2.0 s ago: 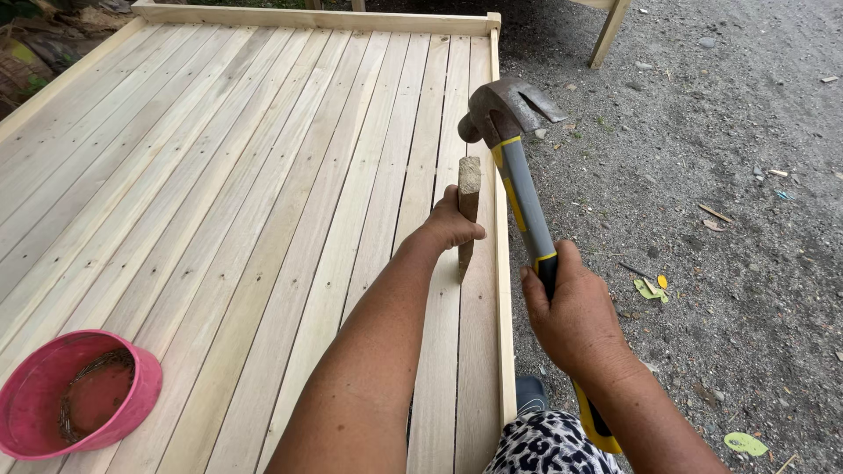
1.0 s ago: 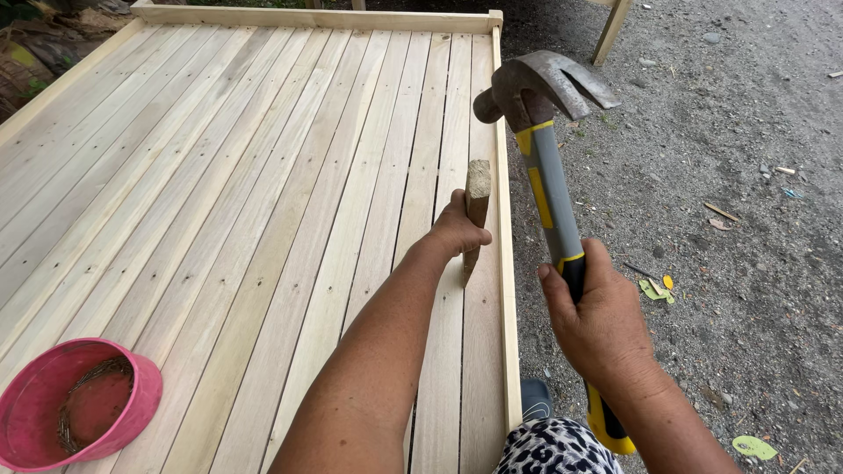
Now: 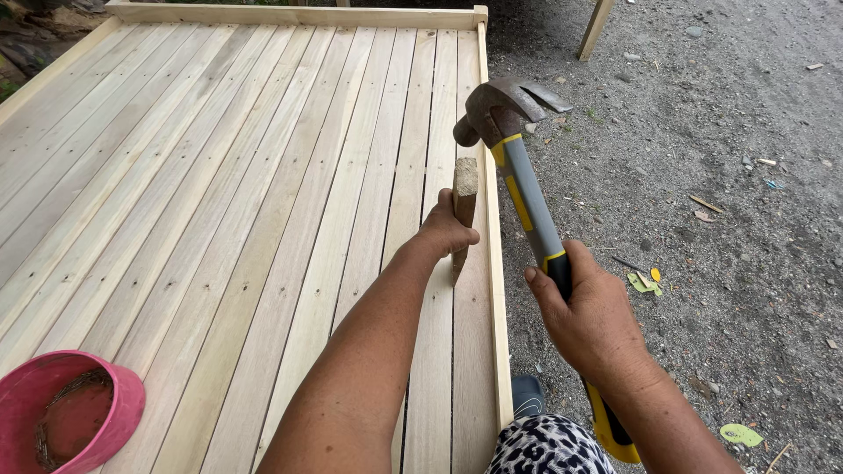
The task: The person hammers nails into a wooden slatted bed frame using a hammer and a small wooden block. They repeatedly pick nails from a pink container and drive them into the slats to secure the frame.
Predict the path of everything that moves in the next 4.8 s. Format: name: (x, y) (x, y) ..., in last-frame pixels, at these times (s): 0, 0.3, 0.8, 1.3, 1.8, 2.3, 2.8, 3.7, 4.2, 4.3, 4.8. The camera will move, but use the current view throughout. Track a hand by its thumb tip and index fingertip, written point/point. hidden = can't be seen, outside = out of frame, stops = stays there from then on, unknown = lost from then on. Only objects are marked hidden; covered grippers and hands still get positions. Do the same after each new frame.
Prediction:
claw hammer with grey and yellow handle: (547, 238) (542, 276) (487, 344) (484, 318) (487, 323) (481, 335) (484, 325) (533, 322) (512, 303) (516, 297) (525, 244)
tapered wooden block: (464, 211) (463, 210) (477, 202) (482, 202) (482, 203) (466, 205) (462, 206) (487, 231) (452, 204) (468, 207) (438, 124)
left hand: (472, 242)/(456, 198) (475, 241)/(458, 199) (508, 190)/(474, 159) (505, 194)/(481, 163) (506, 194)/(480, 168) (482, 190)/(456, 165) (477, 189)/(456, 166) (505, 246)/(483, 205) (468, 201)/(447, 176) (485, 209)/(469, 176) (452, 123)/(429, 89)
right hand: (532, 279)/(552, 284) (526, 305)/(544, 316) (489, 382)/(508, 379) (488, 353)/(504, 356) (490, 357)/(509, 357) (485, 367)/(502, 362) (492, 362)/(507, 357) (517, 348)/(532, 359) (502, 332)/(515, 337) (503, 326)/(518, 332) (515, 270)/(526, 271)

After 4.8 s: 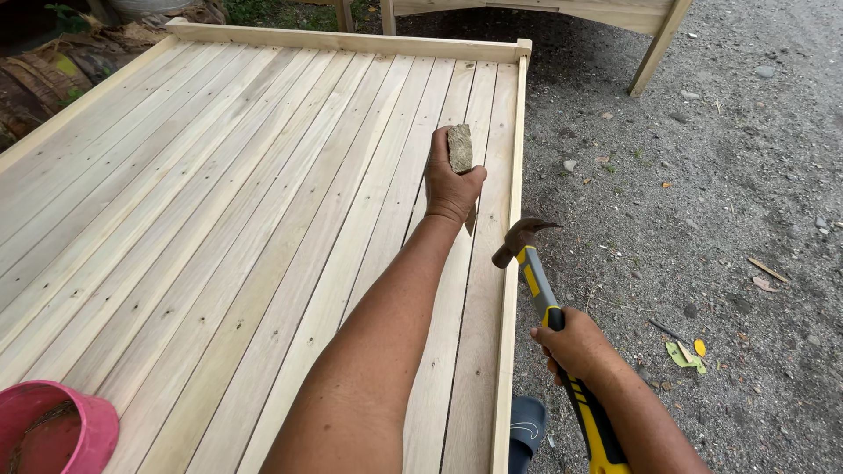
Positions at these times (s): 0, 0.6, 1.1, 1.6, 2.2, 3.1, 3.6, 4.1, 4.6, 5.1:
claw hammer with grey and yellow handle: (547, 303) (551, 250) (555, 218) (541, 181) (544, 187) (530, 283) (483, 275) (475, 293) stops
tapered wooden block: (462, 166) (469, 161) (466, 158) (490, 164) (498, 166) (495, 160) (500, 166) stops
left hand: (478, 166)/(456, 128) (484, 164)/(466, 130) (473, 150)/(461, 122) (504, 165)/(490, 138) (512, 168)/(497, 140) (508, 168)/(497, 139) (514, 171)/(499, 141) stops
right hand: (532, 331)/(545, 333) (542, 275)/(554, 281) (542, 241)/(553, 250) (528, 207)/(548, 216) (532, 215)/(549, 213) (514, 306)/(539, 297) (482, 303)/(492, 304) (465, 318)/(483, 312) stops

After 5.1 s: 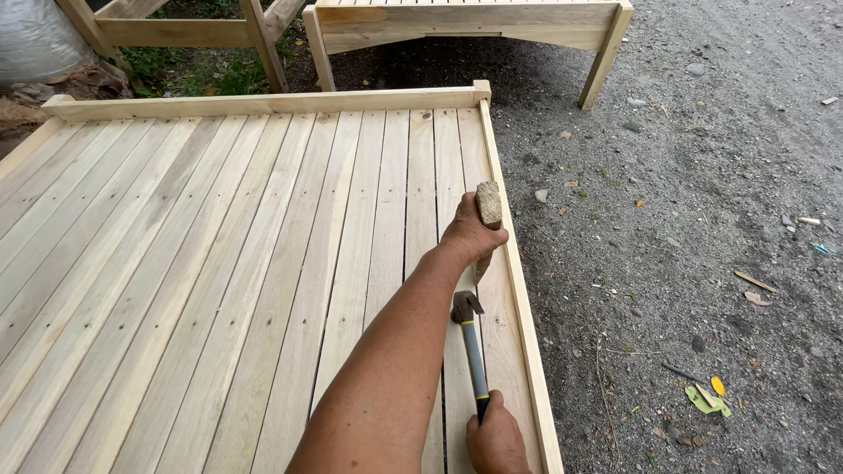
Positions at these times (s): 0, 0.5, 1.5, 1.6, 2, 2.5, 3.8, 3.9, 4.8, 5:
claw hammer with grey and yellow handle: (478, 381) (452, 367) (456, 360) (454, 378) (460, 376) (467, 378) (477, 373) (477, 373) (461, 301) (457, 246)
tapered wooden block: (487, 226) (485, 226) (486, 226) (489, 225) (484, 254) (500, 234) (373, 238) (363, 236) (372, 232) (370, 232)
left hand: (503, 239)/(482, 201) (505, 238)/(478, 199) (503, 235)/(480, 197) (506, 236)/(483, 197) (499, 266)/(481, 231) (515, 247)/(495, 215) (384, 239)/(365, 207) (373, 239)/(354, 207) (384, 235)/(369, 206) (381, 235)/(366, 209)
right hand: (478, 417)/(495, 395) (455, 406)/(461, 402) (461, 391)/(469, 385) (461, 405)/(467, 398) (450, 405)/(461, 405) (454, 395)/(460, 399) (463, 397)/(472, 400) (463, 400)/(472, 401) (451, 336)/(473, 308) (441, 286)/(462, 275)

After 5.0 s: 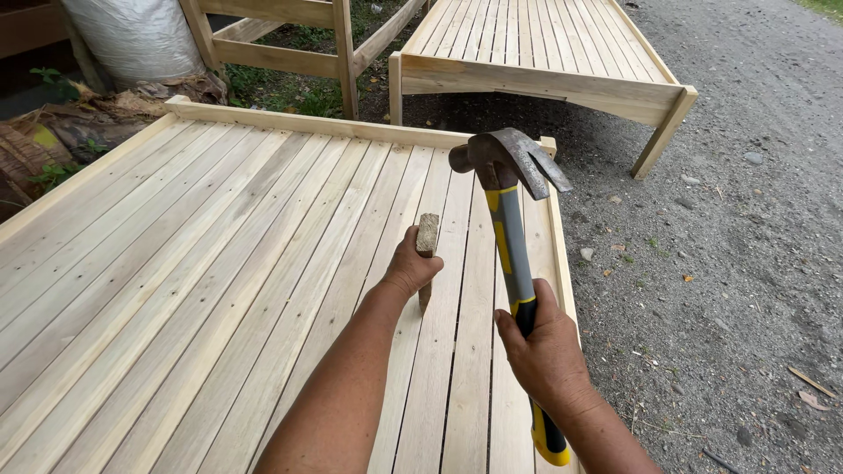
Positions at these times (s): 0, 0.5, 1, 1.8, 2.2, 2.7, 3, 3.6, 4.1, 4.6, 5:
claw hammer with grey and yellow handle: (519, 282) (518, 277) (499, 290) (519, 258) (486, 312) (532, 245) (500, 300) (503, 289) (407, 372) (366, 435) (284, 473)
left hand: (436, 261)/(426, 235) (444, 265)/(434, 238) (443, 268)/(430, 239) (447, 269)/(433, 238) (452, 271)/(442, 238) (443, 282)/(433, 243) (443, 280)/(430, 241) (443, 291)/(421, 249) (329, 346)/(297, 301) (269, 351)/(212, 337) (157, 459)/(65, 458)
right hand: (499, 316)/(519, 310) (493, 310)/(515, 316) (485, 327)/(505, 332) (493, 295)/(517, 300) (492, 343)/(502, 339) (506, 289)/(520, 286) (494, 339)/(506, 336) (494, 331)/(510, 334) (392, 401)/(426, 423) outside/(402, 471) outside

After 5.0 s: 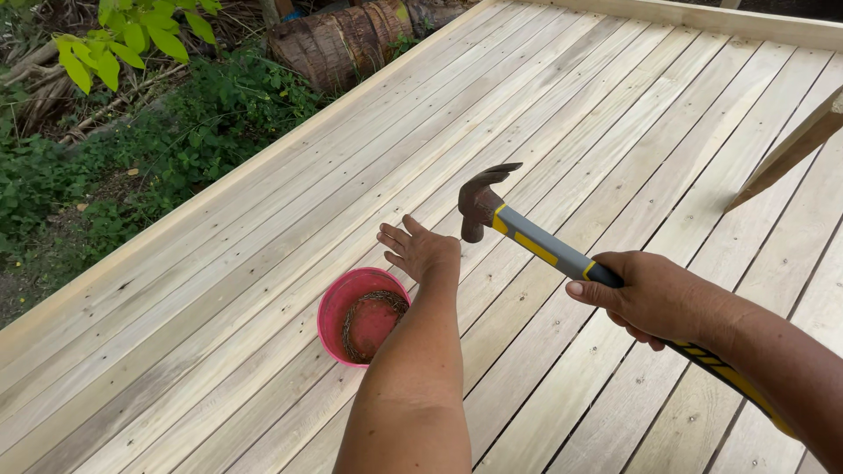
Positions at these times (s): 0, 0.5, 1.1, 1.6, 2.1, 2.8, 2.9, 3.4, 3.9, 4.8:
claw hammer with grey and yellow handle: (574, 263) (589, 287) (697, 307) (679, 324) (679, 324) (686, 320) (687, 322) (687, 323) (688, 319) (750, 333)
pink plastic container of nails: (365, 316) (405, 262) (532, 196) (553, 194) stops
left hand: (444, 245)/(401, 217) (456, 268)/(444, 239) (530, 220)/(525, 220) (540, 225)/(531, 212) (548, 217)/(551, 217) (539, 228)/(541, 216) (548, 223)/(549, 218) (553, 223)/(549, 226) (550, 212)/(551, 208) (522, 199)/(522, 197)
right hand: (561, 286)/(598, 307) (580, 307)/(606, 327) (680, 321)/(692, 353) (662, 340)/(679, 363) (659, 339)/(673, 363) (669, 328)/(672, 353) (670, 332)/(673, 356) (671, 336)/(676, 360) (674, 330)/(676, 353) (722, 344)/(728, 364)

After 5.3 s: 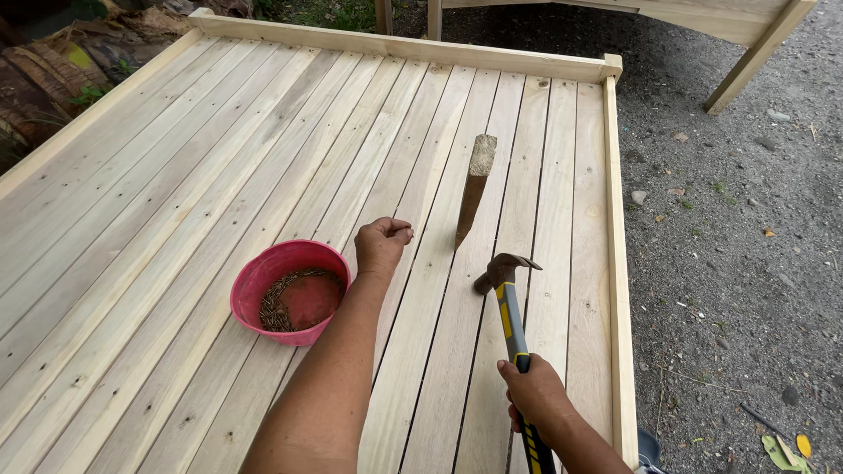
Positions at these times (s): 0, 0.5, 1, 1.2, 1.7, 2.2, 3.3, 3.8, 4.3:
claw hammer with grey and yellow handle: (516, 342) (524, 349) (520, 349) (519, 350) (517, 351) (519, 345) (503, 354) (502, 350) (493, 327)
small metal nail: (407, 233) (457, 276) (459, 277) (459, 277) (457, 279) (431, 267) (434, 275) (441, 277) hidden
left hand: (409, 232)/(408, 228) (462, 277)/(462, 276) (459, 273)/(460, 276) (460, 273)/(460, 273) (460, 278)/(458, 279) (434, 263)/(433, 263) (439, 271)/(438, 272) stops
right hand: (500, 363)/(510, 377) (507, 369)/(517, 387) (504, 372)/(519, 387) (503, 374)/(517, 388) (501, 379)/(520, 387) (503, 375)/(520, 384) (493, 386)/(508, 392) (493, 380)/(510, 385) (488, 358)/(505, 363)

